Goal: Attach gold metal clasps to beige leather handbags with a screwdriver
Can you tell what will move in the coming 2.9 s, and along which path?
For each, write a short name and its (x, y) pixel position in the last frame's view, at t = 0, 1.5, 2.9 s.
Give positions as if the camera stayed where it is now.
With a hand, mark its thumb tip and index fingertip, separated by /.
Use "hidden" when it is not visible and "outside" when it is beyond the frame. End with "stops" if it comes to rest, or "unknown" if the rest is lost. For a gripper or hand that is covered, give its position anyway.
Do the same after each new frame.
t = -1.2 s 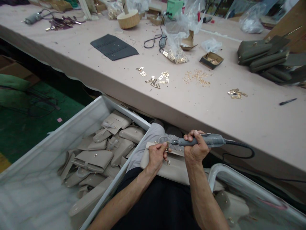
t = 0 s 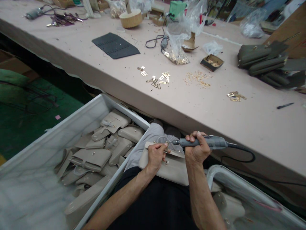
grey corded electric screwdriver: (203, 142) (203, 144) (189, 137)
right hand: (198, 133)/(201, 137) (196, 134)/(198, 137) (175, 132)/(178, 133)

